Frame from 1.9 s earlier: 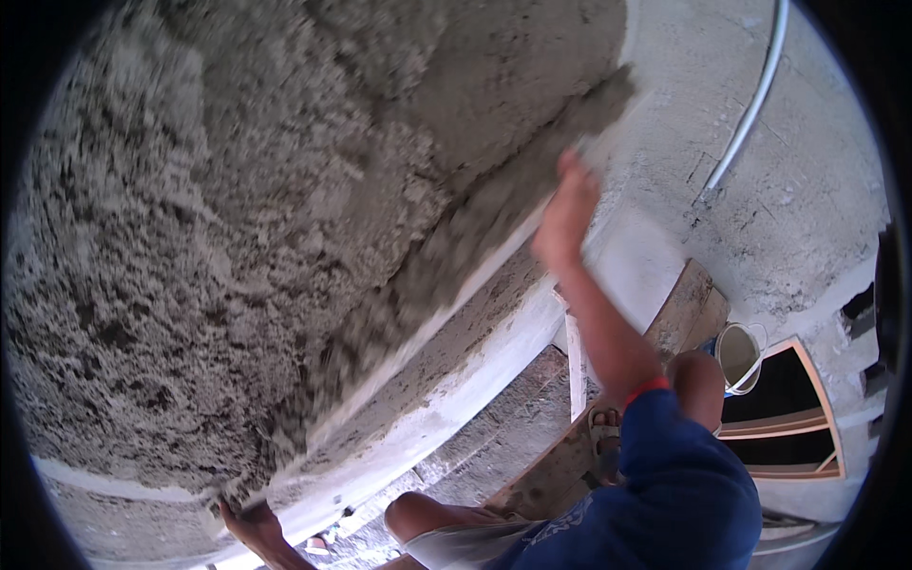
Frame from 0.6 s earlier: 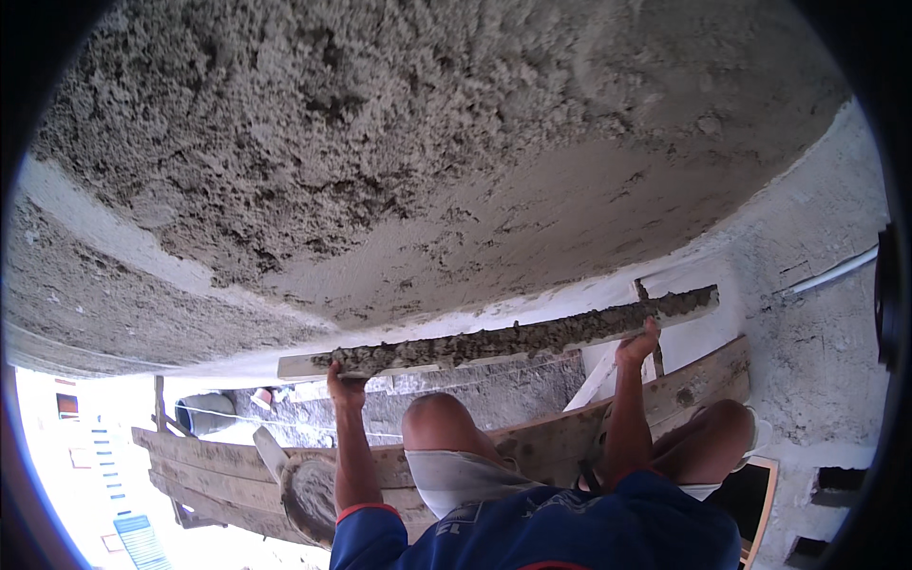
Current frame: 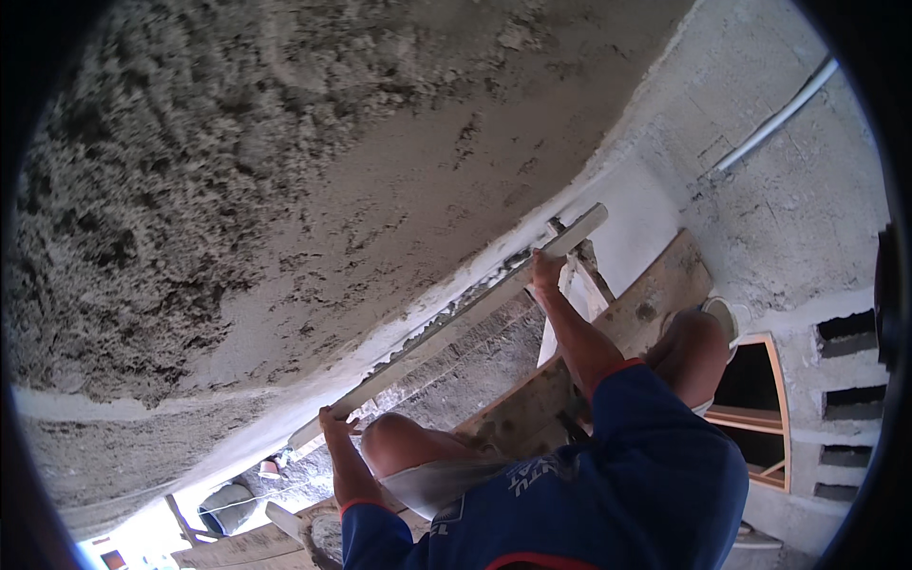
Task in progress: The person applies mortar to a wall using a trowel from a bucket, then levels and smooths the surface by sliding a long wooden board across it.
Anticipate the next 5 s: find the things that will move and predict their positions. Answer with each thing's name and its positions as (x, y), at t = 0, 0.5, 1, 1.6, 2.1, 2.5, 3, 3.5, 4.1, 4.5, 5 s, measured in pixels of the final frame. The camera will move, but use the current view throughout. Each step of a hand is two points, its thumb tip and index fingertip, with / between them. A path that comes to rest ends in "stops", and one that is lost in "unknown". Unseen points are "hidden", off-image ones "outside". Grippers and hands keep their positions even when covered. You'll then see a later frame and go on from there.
long wooden screed board: (450, 328) (439, 354) (424, 349) (401, 362) (345, 309) (255, 328) (303, 306) (310, 300) (365, 292) (417, 303) (459, 345)
left hand: (329, 402)/(340, 402) (298, 433)/(305, 425) (270, 442)/(274, 430) (269, 448)/(273, 440) (240, 391)/(234, 387) (118, 434)/(118, 416) (169, 397)/(165, 392) (169, 405)/(172, 386) (185, 424)/(189, 396) (273, 402)/(277, 383) (339, 405)/(349, 401)
right hand: (535, 253)/(553, 249) (545, 281)/(544, 281) (542, 272)/(536, 269) (561, 249)/(552, 244) (587, 164)/(600, 161) (564, 161)/(561, 161) (586, 155)/(588, 156) (589, 141)/(579, 134) (581, 152)/(602, 155) (558, 208)/(571, 204) (573, 243)/(589, 243)

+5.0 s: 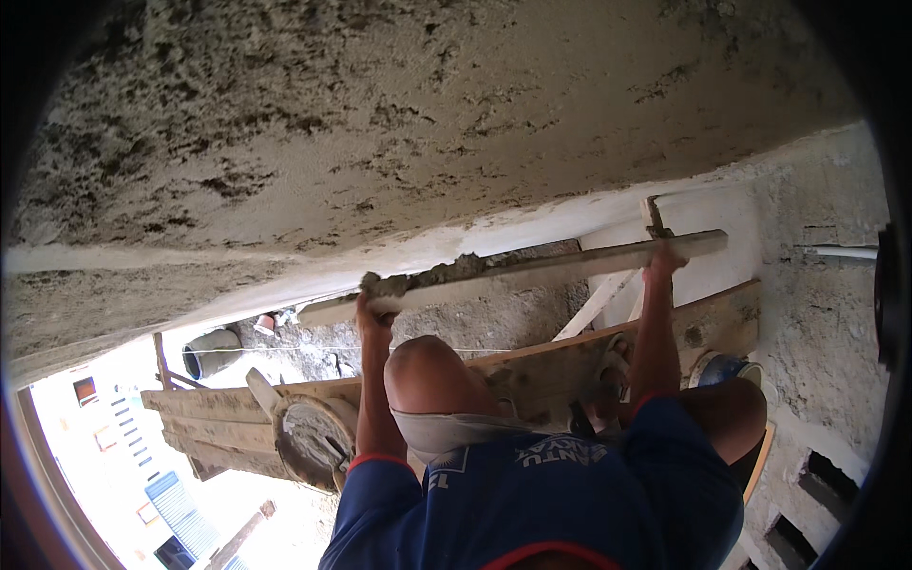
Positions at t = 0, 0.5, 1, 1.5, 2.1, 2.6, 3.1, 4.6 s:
long wooden screed board: (513, 279) (510, 261) (514, 171) (614, 24) outside outside (667, 22) (484, 232)
left hand: (363, 292)/(375, 291) (324, 303)/(332, 296) (182, 285)/(191, 265) (122, 258)/(150, 214) (108, 268)/(125, 226) (107, 278)/(129, 229) (124, 274)/(139, 238) (239, 289)/(250, 276)
right hand: (664, 233)/(677, 241) (664, 230)/(667, 226) (701, 164)/(706, 174) unknown

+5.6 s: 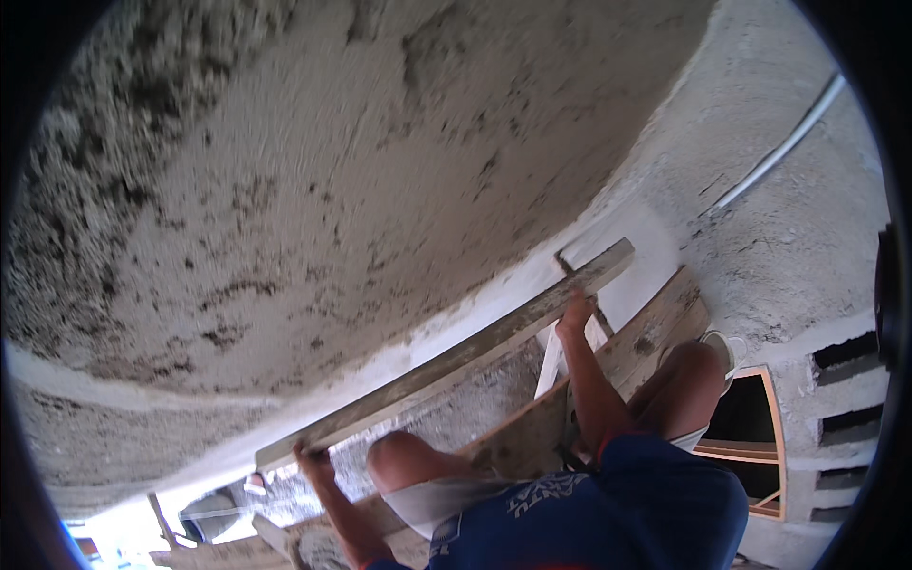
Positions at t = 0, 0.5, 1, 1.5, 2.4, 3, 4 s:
long wooden screed board: (450, 365) (340, 274) (308, 262) (174, 245) (158, 207) (319, 282) (459, 368)
left hand: (297, 442)/(303, 438) (191, 396)/(198, 382) (147, 393)/(161, 376) unknown
right hand: (575, 284)/(584, 282) (649, 142)/(654, 141) (649, 158)/(657, 128) (613, 138)/(623, 110) (625, 118)/(636, 89) (624, 155)/(629, 131) (605, 269)/(589, 254)

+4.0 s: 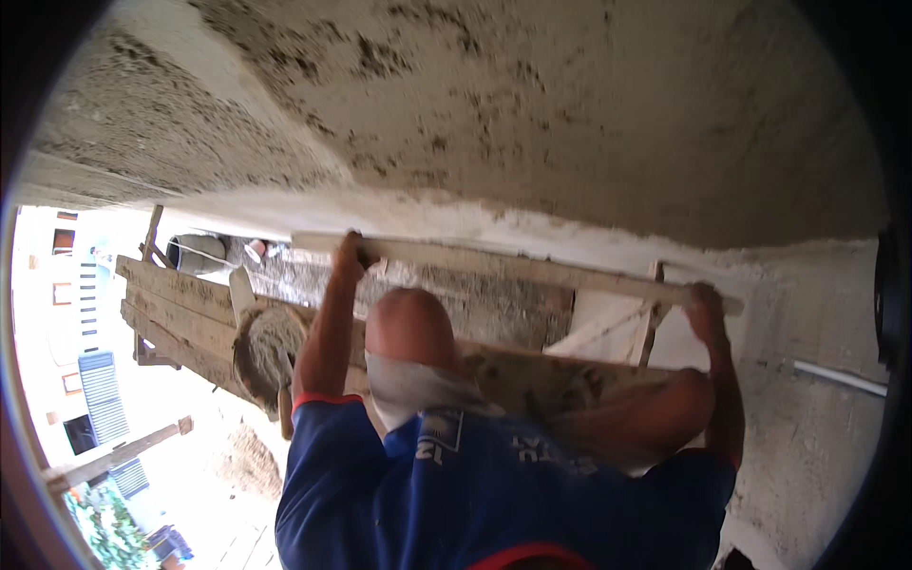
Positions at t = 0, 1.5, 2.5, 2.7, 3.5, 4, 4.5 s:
long wooden screed board: (520, 269) hidden hidden hidden hidden (779, 105) hidden
left hand: (362, 234)/(365, 238) outside (188, 60)/(231, 43) (193, 36)/(247, 24) (196, 24)/(255, 9) (122, 93)/(160, 82) (145, 3)/outside

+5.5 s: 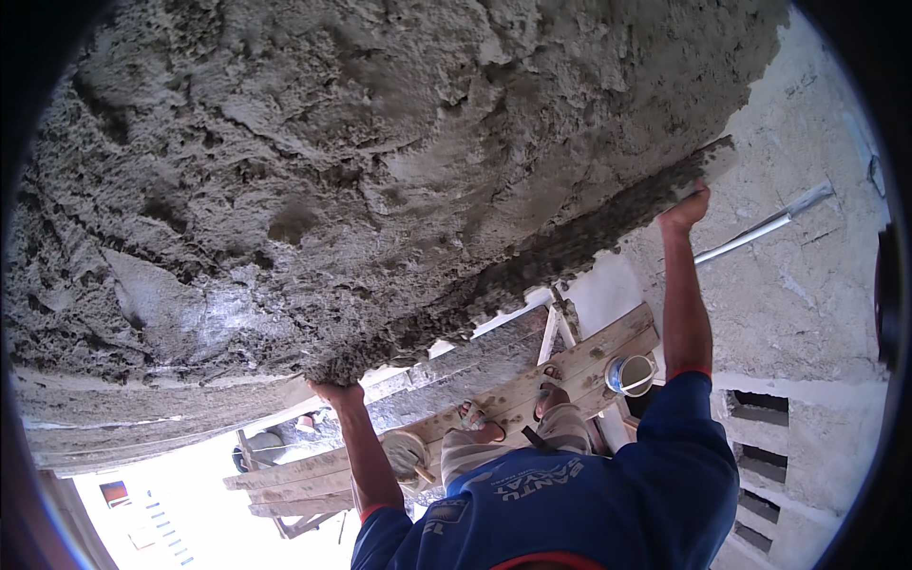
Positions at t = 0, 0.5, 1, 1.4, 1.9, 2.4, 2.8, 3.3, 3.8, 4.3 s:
long wooden screed board: (516, 281) (502, 310) (494, 372) (499, 394) (486, 381) (488, 404) (477, 384) (487, 293) (416, 324) (465, 294)
left hand: (308, 368)/(316, 346) (315, 387)/(322, 369) (346, 429)/(352, 413) (366, 438)/(372, 427) (374, 412)/(378, 412) (358, 448)/(367, 441) (349, 438)/(359, 425) (372, 357)/(378, 347) (274, 394)/(283, 376) (335, 364)/(347, 365)
right hand: (697, 178)/(688, 159) (708, 202)/(694, 183) (660, 289)/(651, 281) (653, 320)/(645, 314) (611, 304)/(611, 304) (642, 320)/(638, 319) (651, 298)/(659, 285) (670, 201)/(660, 200) (636, 207)/(625, 207) (672, 189)/(661, 191)

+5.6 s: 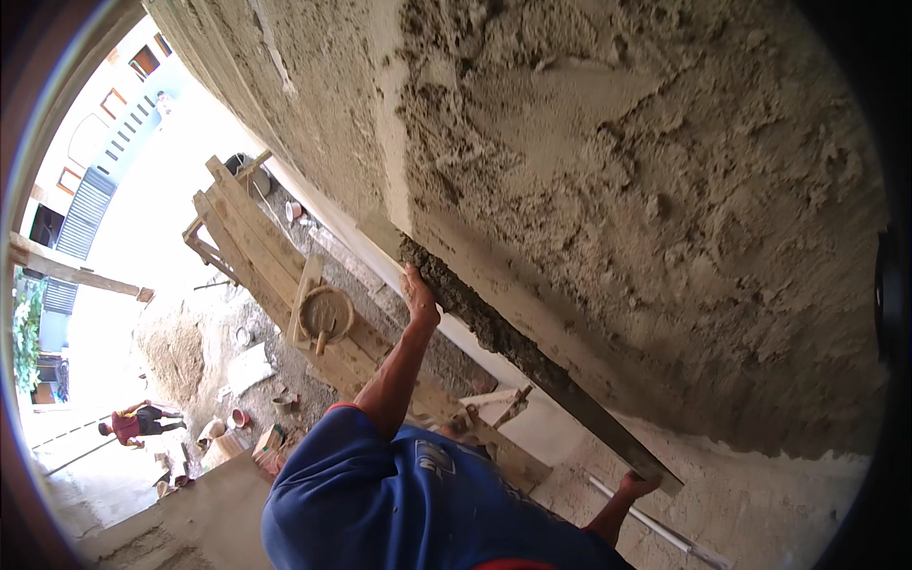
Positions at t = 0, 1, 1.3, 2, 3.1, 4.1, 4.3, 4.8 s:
long wooden screed board: (520, 353) (474, 377) (471, 387) (503, 349) (604, 348) (629, 354) (591, 325) (649, 357)
left hand: (407, 264)/(416, 263) (392, 277)/(392, 282) (389, 287)/(391, 295) (338, 219)/(353, 224) (395, 157)/(413, 155) (405, 155)/(423, 155) (365, 130)/(381, 131) (413, 147)/(439, 145)
right hand: (662, 473)/(659, 461) (588, 460)/(583, 464) (590, 484)/(589, 482) (616, 441)/(614, 432) (712, 453)/(708, 442) (739, 463)/(735, 451) (696, 436)/(687, 426) (759, 480)/(760, 464)

